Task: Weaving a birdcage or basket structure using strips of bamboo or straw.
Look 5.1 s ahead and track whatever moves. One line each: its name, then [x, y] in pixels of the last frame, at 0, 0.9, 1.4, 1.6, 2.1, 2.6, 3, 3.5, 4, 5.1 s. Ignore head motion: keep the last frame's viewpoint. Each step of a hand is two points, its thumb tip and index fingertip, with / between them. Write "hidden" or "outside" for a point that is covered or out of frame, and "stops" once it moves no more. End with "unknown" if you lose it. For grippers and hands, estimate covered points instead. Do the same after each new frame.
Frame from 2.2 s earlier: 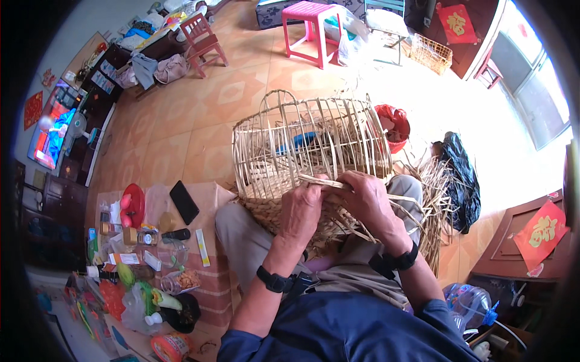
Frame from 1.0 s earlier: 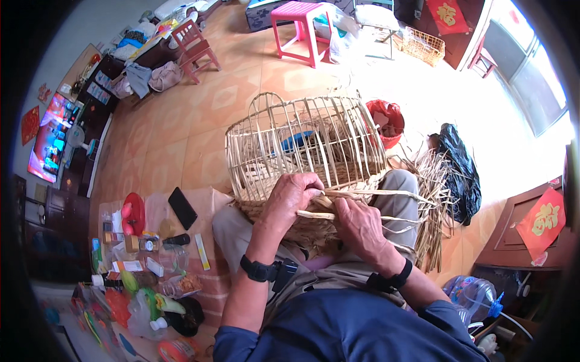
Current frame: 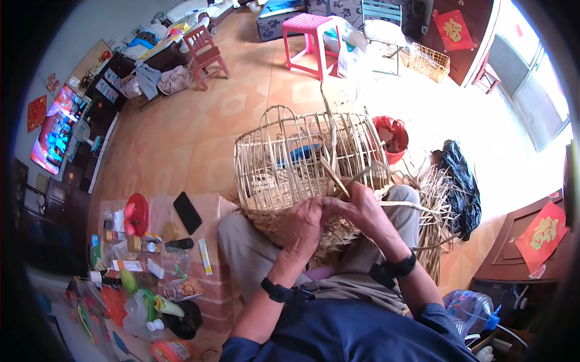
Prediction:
half-woven straw basket with bamboo frame: [311, 179] [304, 177] [302, 177] [302, 178] [299, 180] [301, 179] [305, 181] [315, 176] [317, 175] [308, 179]
bunch of straw weaving strips: [341, 183] [328, 164] [328, 173] [342, 168] [344, 196] [355, 200] [378, 202] [367, 205] [353, 209] [370, 192]
left hand: [324, 206]/[320, 205] [355, 212]/[334, 200] [343, 210]/[335, 197] [345, 208]/[335, 198] [334, 203]/[331, 197] [345, 204]/[343, 202] [345, 199]/[341, 203] [333, 200]/[338, 193] [331, 201]/[333, 195] [343, 200]/[341, 199]
right hand: [329, 201]/[338, 194] [328, 176]/[336, 175] [344, 179]/[337, 170] [348, 181]/[349, 165] [347, 207]/[347, 208] [357, 213]/[361, 218] [435, 197]/[428, 191] [437, 211]/[448, 209] [355, 237]/[363, 227] [366, 206]/[368, 195]

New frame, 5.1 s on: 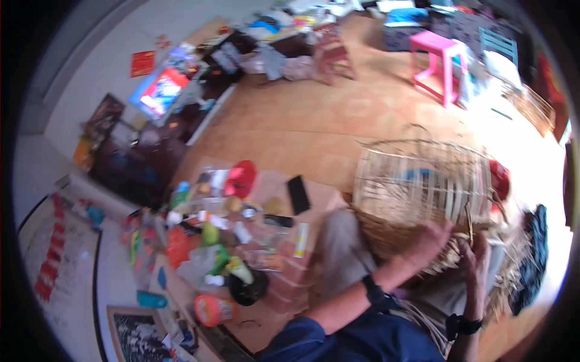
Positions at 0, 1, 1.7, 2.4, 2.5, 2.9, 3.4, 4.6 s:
bunch of straw weaving strips: [468, 231] [460, 197] [461, 207] [463, 221] [463, 221] [468, 227] [445, 218] [434, 212]
left hand: [445, 231]/[443, 229] [445, 234]/[440, 229] [448, 234]/[446, 234] [448, 233]/[448, 231] [447, 235]/[448, 232] [455, 234]/[449, 236] [444, 234]/[440, 234] [422, 213]/[422, 207]
right hand: [460, 243]/[465, 233] [451, 210]/[455, 212] [458, 223]/[465, 215] [464, 224]/[465, 218] [462, 227]/[465, 220] [467, 230]/[465, 225] [452, 224]/[459, 226] [436, 236]/[446, 235]

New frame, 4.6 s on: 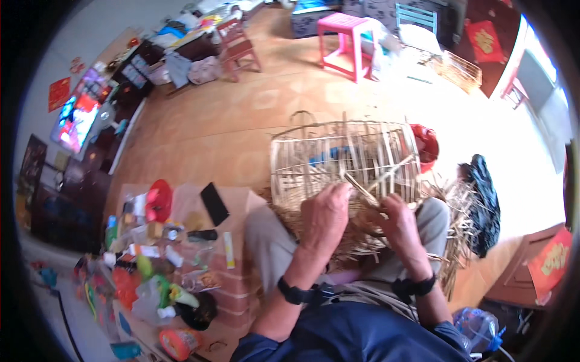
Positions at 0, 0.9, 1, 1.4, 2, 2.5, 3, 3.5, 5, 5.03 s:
half-woven straw basket with bamboo frame: [344, 186] [360, 178] [361, 179] [351, 183] [346, 182] [345, 182] [354, 184] [354, 186] [343, 183] [343, 182]
bunch of straw weaving strips: [366, 192] [359, 196] [361, 196] [367, 199] [382, 216] [391, 218] [389, 218] [382, 220] [376, 215] [376, 215]
left hand: [352, 196]/[352, 190] [316, 182]/[317, 177] [306, 181]/[308, 175] [357, 217]/[356, 213] [371, 208]/[361, 212] [367, 208]/[360, 212] [368, 209]/[368, 202] [363, 210]/[363, 192] [362, 207]/[364, 203] [363, 207]/[365, 204]
right hand: [375, 215]/[385, 212] [380, 213]/[387, 214] [389, 211]/[394, 212] [378, 211]/[385, 198] [420, 224]/[417, 222] [477, 222]/[481, 216] [411, 220]/[410, 214] [400, 226]/[404, 225] [379, 207]/[381, 202] [381, 206]/[383, 202]

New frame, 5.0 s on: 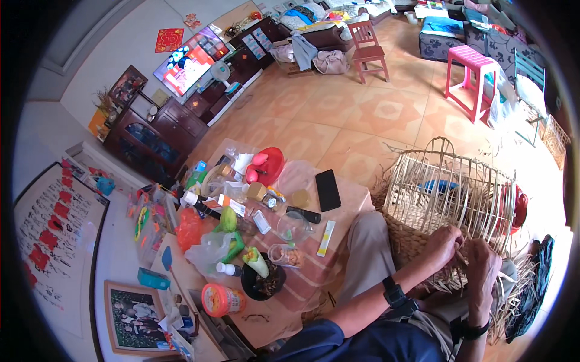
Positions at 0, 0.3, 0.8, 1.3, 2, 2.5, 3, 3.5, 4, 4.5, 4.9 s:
half-woven straw basket with bamboo frame: [448, 214] [448, 214] [448, 214] [449, 215] [449, 216] [449, 216] [448, 216] [451, 219] [463, 218] [460, 217] [452, 219]
bunch of straw weaving strips: [463, 253] [460, 244] [461, 243] [463, 252] [468, 259] [468, 260] [472, 261] [469, 260] [454, 265] [465, 257] [458, 256]
left hand: [454, 242]/[457, 240] [454, 239]/[457, 238] [453, 238]/[458, 234] [454, 246]/[454, 244] [453, 248]/[457, 242] [459, 246]/[467, 235] [454, 242]/[462, 240] stops
right hand: [471, 247]/[473, 243] [463, 245]/[465, 248] [470, 236]/[470, 241] [468, 256]/[472, 256] [480, 251]/[482, 245] [480, 275]/[485, 274] [455, 275]/[467, 264] [436, 289]/[447, 283] [456, 278]/[461, 270] [474, 268]/[482, 265] [452, 262]/[461, 252]

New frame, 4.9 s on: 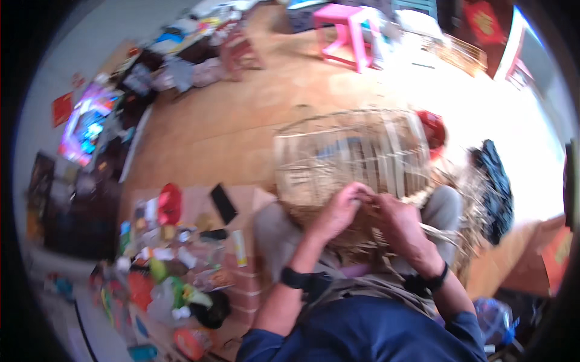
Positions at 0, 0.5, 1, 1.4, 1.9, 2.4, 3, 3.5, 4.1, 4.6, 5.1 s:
bunch of straw weaving strips: [376, 210] [376, 212] [381, 211] [383, 212] [387, 201] [390, 183] [390, 178] [390, 164] [377, 180] [384, 204] [394, 205]
left hand: [358, 203]/[371, 194] [367, 202]/[371, 193] [359, 205]/[366, 198] [365, 206]/[371, 200] [360, 211]/[369, 202] [365, 212]/[365, 198] [369, 207]/[370, 197] [378, 210]/[371, 189] [385, 218]/[377, 204] [380, 201]/[373, 202] [384, 204]/[384, 193]
right hand: [373, 218]/[378, 205] [384, 214]/[389, 211] [368, 239]/[375, 241] [364, 250]/[365, 254] [400, 191]/[398, 214] [408, 193]/[398, 200] [369, 205]/[378, 194] [381, 169]/[382, 174] [389, 192]/[392, 179] [388, 202]/[390, 198] [398, 205]/[397, 219]

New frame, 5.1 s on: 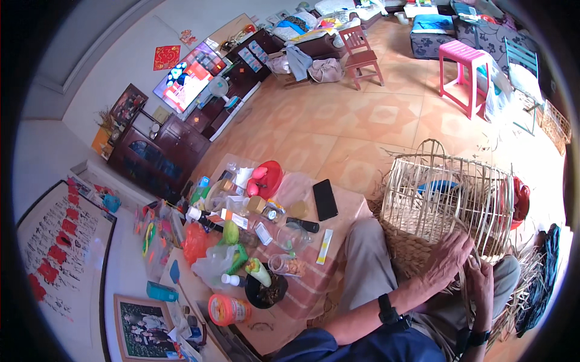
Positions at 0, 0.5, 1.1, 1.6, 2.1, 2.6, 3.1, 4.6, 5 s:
bunch of straw weaving strips: [471, 257] [468, 271] [479, 265] [486, 244] [494, 209] [468, 225] [473, 230] [464, 244] [465, 257]
left hand: [465, 253]/[469, 243] [460, 252]/[464, 250] [450, 264]/[461, 250] [455, 254]/[459, 244] [454, 258]/[461, 236] [460, 256]/[463, 242] [455, 266]/[461, 255] [422, 253]/[432, 238] [427, 241]/[440, 234]
right hand: [472, 259]/[467, 272] [488, 279]/[484, 277] [504, 277]/[491, 287] [465, 255]/[476, 247] [478, 213]/[474, 210] [469, 230]/[470, 226] [480, 244]/[484, 237] [493, 236]/[486, 238] [514, 273]/[505, 278]

